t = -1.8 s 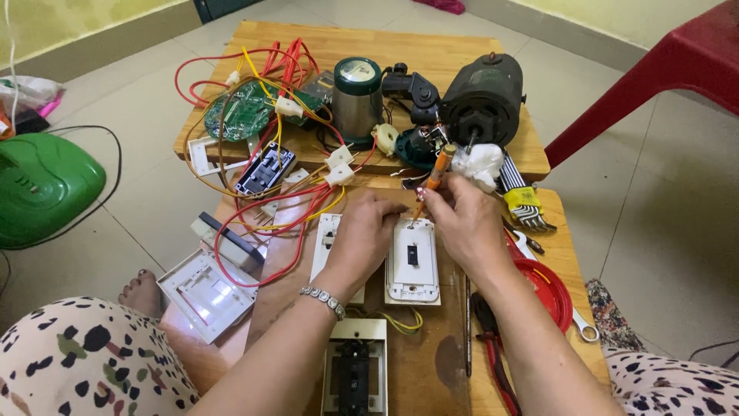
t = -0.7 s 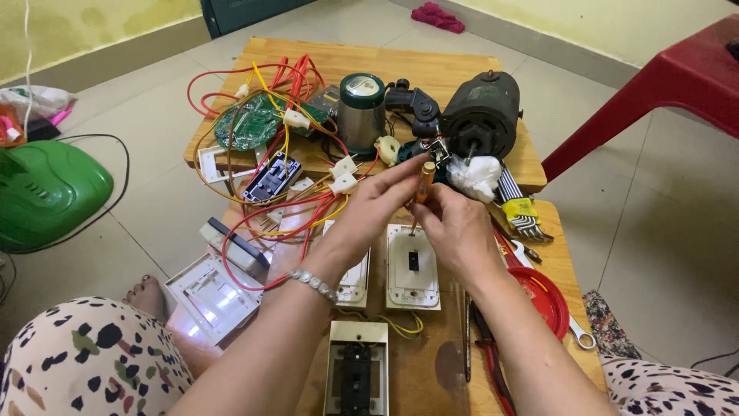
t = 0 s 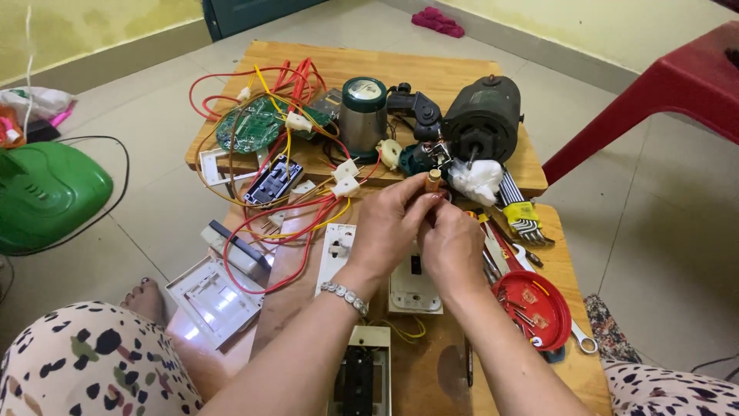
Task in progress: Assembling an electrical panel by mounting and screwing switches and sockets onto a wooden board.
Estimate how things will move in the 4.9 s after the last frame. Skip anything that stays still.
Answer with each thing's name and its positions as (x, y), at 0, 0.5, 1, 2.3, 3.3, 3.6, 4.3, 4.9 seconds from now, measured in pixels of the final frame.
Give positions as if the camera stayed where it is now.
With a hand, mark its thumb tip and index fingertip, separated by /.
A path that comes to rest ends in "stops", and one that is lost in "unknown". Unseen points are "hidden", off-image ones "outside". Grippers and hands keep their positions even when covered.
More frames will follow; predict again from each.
orange tester screwdriver: (432, 185) (424, 188) (434, 187) (444, 195) (437, 191) (430, 182) (441, 191) (423, 193)
left hand: (432, 199)/(432, 175) (441, 197)/(425, 187) (432, 197)/(435, 171) (440, 204)/(443, 183) (431, 208)/(431, 190) (426, 203)/(427, 187) (426, 208)/(431, 190) (423, 215)/(419, 201)
right hand: (421, 209)/(422, 221) (424, 217)/(423, 228) (427, 222)/(426, 221) (419, 229)/(419, 223) (416, 224)/(421, 211) (415, 223)/(415, 218) (417, 224)/(421, 210) (417, 231)/(413, 219)

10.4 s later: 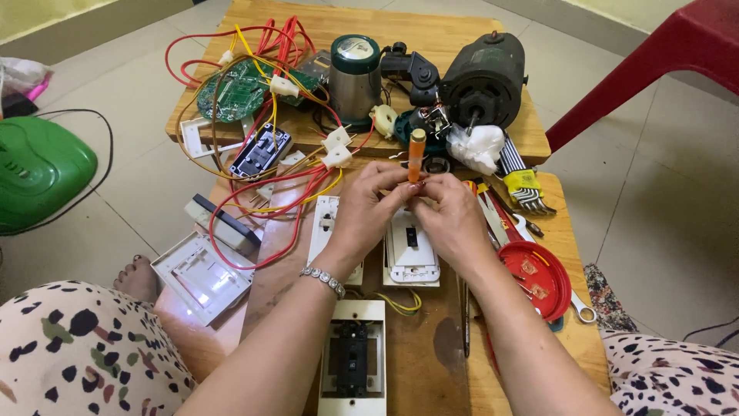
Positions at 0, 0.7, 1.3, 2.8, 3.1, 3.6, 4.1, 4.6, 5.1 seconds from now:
orange tester screwdriver: (415, 161) (409, 154) (460, 174) (442, 207) stops
left hand: (415, 188)/(415, 176) (414, 184)/(407, 162) (408, 208)/(416, 200) (417, 207)/(410, 197) (417, 208)/(408, 200) (412, 208)/(411, 202) (414, 205)/(408, 199) (417, 207)/(412, 192) (415, 206)/(409, 200)
right hand: (407, 198)/(408, 196) (415, 196)/(413, 193) (450, 221)/(447, 217) (435, 247)/(443, 244) stops

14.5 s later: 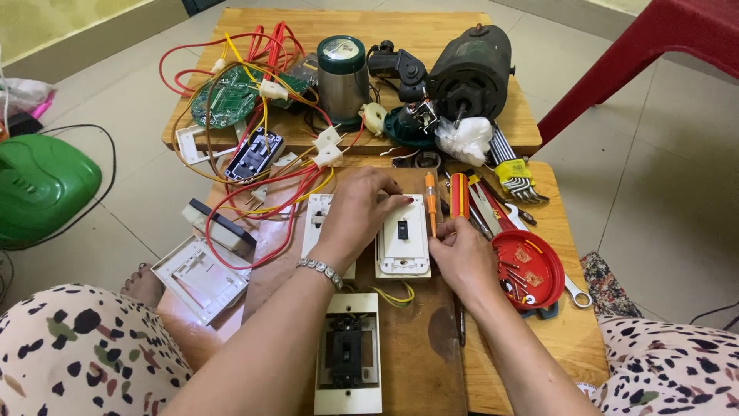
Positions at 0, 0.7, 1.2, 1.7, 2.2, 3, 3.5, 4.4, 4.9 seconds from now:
white switch cover plate: (403, 233) (402, 230) (410, 234) (401, 230) (401, 230) (408, 223) (300, 186) (218, 256) (204, 264)
left hand: (406, 202)/(399, 198) (403, 188)/(400, 185) (409, 192)/(409, 185) (427, 189)/(424, 179) (479, 237)/(490, 208) (423, 235)/(404, 188) (327, 200)/(295, 153) (234, 231)/(199, 205) (360, 219)/(360, 205)

